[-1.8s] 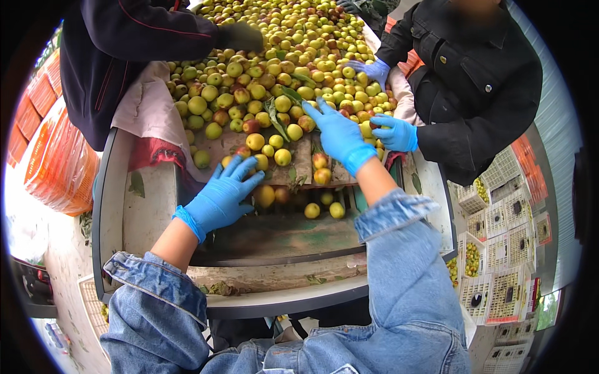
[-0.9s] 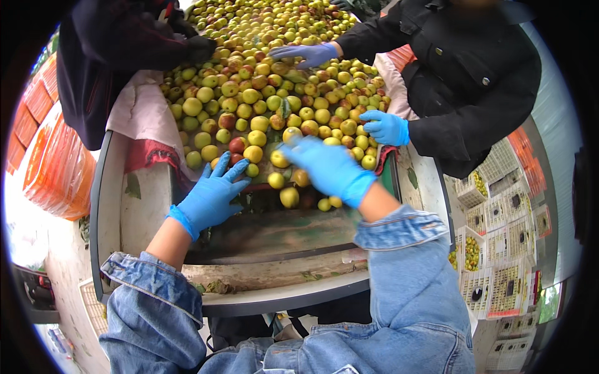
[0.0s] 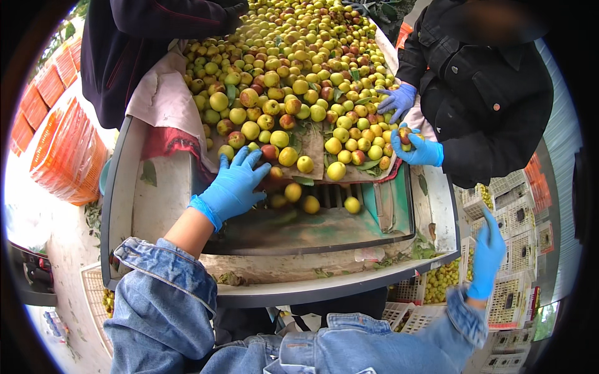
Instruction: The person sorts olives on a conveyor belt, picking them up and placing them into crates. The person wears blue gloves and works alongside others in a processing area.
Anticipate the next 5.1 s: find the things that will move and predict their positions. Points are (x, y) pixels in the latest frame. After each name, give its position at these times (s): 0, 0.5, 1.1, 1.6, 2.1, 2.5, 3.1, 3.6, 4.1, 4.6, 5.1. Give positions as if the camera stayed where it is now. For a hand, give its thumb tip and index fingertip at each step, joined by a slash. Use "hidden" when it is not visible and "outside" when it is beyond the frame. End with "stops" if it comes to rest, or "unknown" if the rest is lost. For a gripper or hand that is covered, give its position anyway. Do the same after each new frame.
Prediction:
left hand: (259, 197)/(267, 166) (242, 186)/(251, 154) (251, 185)/(256, 146) (252, 166)/(251, 151) (273, 204)/(282, 185) (268, 211)/(276, 191) (251, 190)/(258, 155) (254, 179)/(263, 145) (263, 194)/(276, 150) (258, 199)/(270, 162) (257, 192)/(264, 148)
right hand: (480, 228)/(482, 211) (331, 149)/(323, 120) (301, 135)/(292, 119) (245, 152)/(241, 128) (256, 105)/(255, 76) (253, 127)/(248, 124) (301, 139)/(289, 122) (478, 311)/(486, 303) (337, 147)/(356, 127) (323, 121)/(335, 97) (307, 108)/(323, 84)

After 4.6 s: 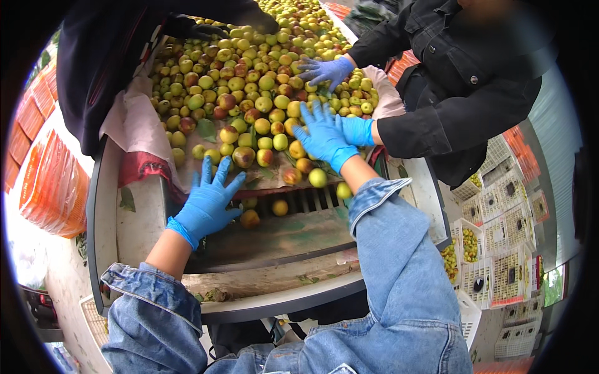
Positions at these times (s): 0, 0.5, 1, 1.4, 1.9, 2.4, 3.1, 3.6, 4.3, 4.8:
yellow-green fruit: hidden hidden hidden hidden hidden hidden (313, 155) (462, 203) hidden hidden
left hand: (237, 212)/(243, 175) (234, 206)/(235, 162) (244, 212)/(247, 187) (225, 192)/(226, 175) (227, 213)/(223, 167) (242, 206)/(247, 191) (225, 208)/(231, 167) (224, 209)/(230, 170) (229, 208)/(230, 160) (249, 245)/(257, 217)
right hand: (291, 127)/(301, 101) (274, 116)/(288, 90) (232, 136)/(230, 121) (258, 171)/(245, 152) (327, 164)/(336, 140) (353, 173)/(340, 162) (314, 167)/(308, 150) (453, 201)/(453, 186) (325, 183)/(337, 147) (248, 140)/(252, 109)

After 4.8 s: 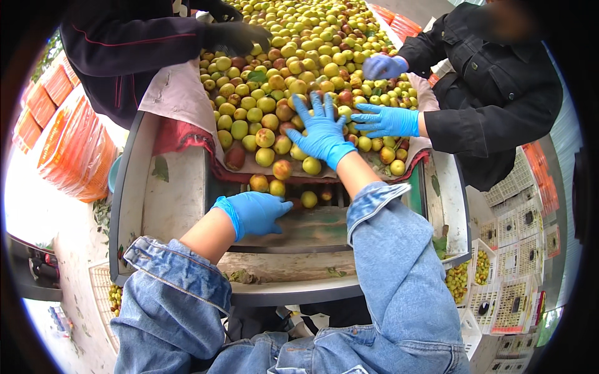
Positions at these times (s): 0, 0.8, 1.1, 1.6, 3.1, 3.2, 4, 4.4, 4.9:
left hand: (279, 232)/(289, 206) (266, 216)/(264, 213) (249, 122)/(248, 119) (243, 115)/(248, 101) (280, 186)/(283, 167) (280, 183)/(280, 168) (277, 171)/(273, 146) (281, 191)/(286, 158) (281, 176)/(287, 139)
right hand: (289, 128)/(296, 98) (247, 192)/(238, 189) (259, 157)/(250, 156) (311, 192)/(308, 184) (332, 198)/(328, 173) (334, 185)/(331, 164) (301, 196)/(290, 161) (334, 175)/(343, 139) (323, 175)/(331, 136)

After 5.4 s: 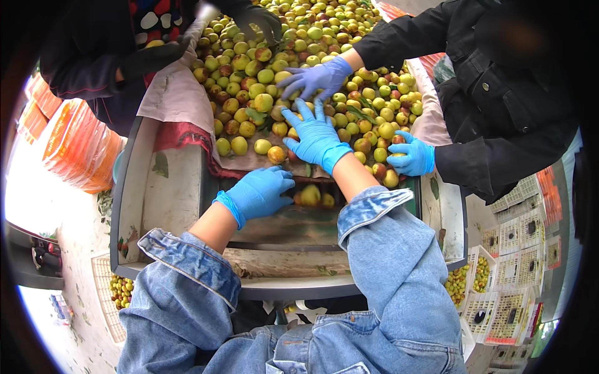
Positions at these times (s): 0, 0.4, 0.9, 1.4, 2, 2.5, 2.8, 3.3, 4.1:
reddish yellow fruit: hidden hidden hidden (336, 126) (331, 125) (454, 250) hidden hidden hidden
left hand: (287, 202)/(289, 185) (285, 202)/(275, 194) (281, 183)/(274, 178) (270, 188)/(276, 148) (271, 191)/(277, 153) (274, 187)/(280, 157) (275, 176)/(283, 138) (273, 184)/(281, 146) (279, 176)/(275, 166)
right hand: (289, 137)/(288, 107) (282, 127)/(284, 104) (313, 163)/(310, 131) (318, 200)/(317, 159) (327, 133)/(329, 121) (449, 250)/(452, 244) (469, 293)/(479, 280) (313, 188)/(314, 150) (294, 164)/(286, 139)

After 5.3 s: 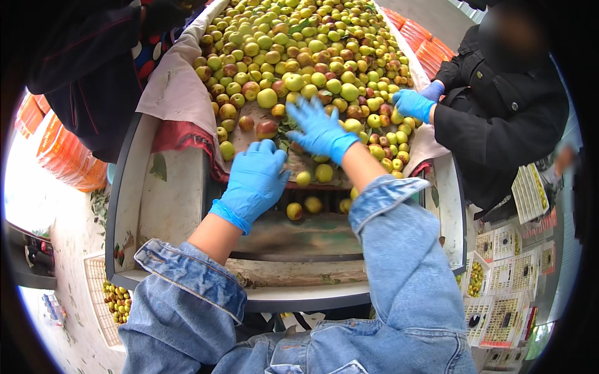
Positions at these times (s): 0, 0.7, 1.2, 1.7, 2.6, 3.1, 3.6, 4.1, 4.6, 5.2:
yellow-green fruit: hidden hidden (315, 83) (309, 86) (429, 215) hidden hidden hidden hidden hidden
left hand: (284, 175)/(276, 158) (287, 208)/(293, 185) (278, 194)/(276, 157) (276, 198)/(274, 162) (278, 192)/(286, 166) (272, 180)/(274, 145) (269, 178)/(274, 143) (273, 190)/(278, 157) (271, 186)/(279, 147) (272, 183)/(280, 153)
right hand: (288, 134)/(286, 109) (304, 146)/(301, 127) (292, 167)/(285, 147) (302, 101)/(299, 96) (416, 210)/(416, 202) (426, 265)/(425, 244) (292, 185)/(282, 156) (307, 191)/(296, 173) (309, 184)/(305, 154) (324, 136)/(327, 124)

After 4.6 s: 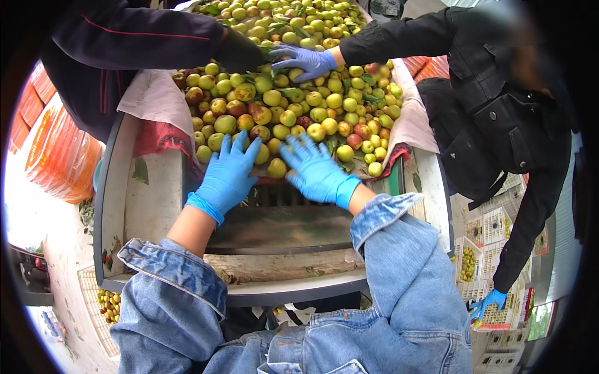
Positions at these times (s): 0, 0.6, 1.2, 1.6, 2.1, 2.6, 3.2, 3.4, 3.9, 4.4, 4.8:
left hand: (253, 182)/(259, 142) (254, 178)/(260, 149) (255, 187)/(261, 171) (252, 194)/(266, 161) (255, 196)/(271, 168) (267, 211)/(287, 190) (260, 193)/(278, 161) (248, 191)/(255, 147) (247, 181)/(247, 142) (257, 188)/(269, 164) (256, 182)/(273, 144)
right hand: (290, 178)/(286, 148) (304, 129)/(307, 117) (445, 317)/(453, 304) (331, 207)/(335, 165) (342, 193)/(342, 160) (334, 188)/(344, 149) (302, 178)/(308, 134) (291, 194)/(290, 152) (323, 195)/(317, 160) (309, 204)/(300, 179) (285, 188)/(274, 156)

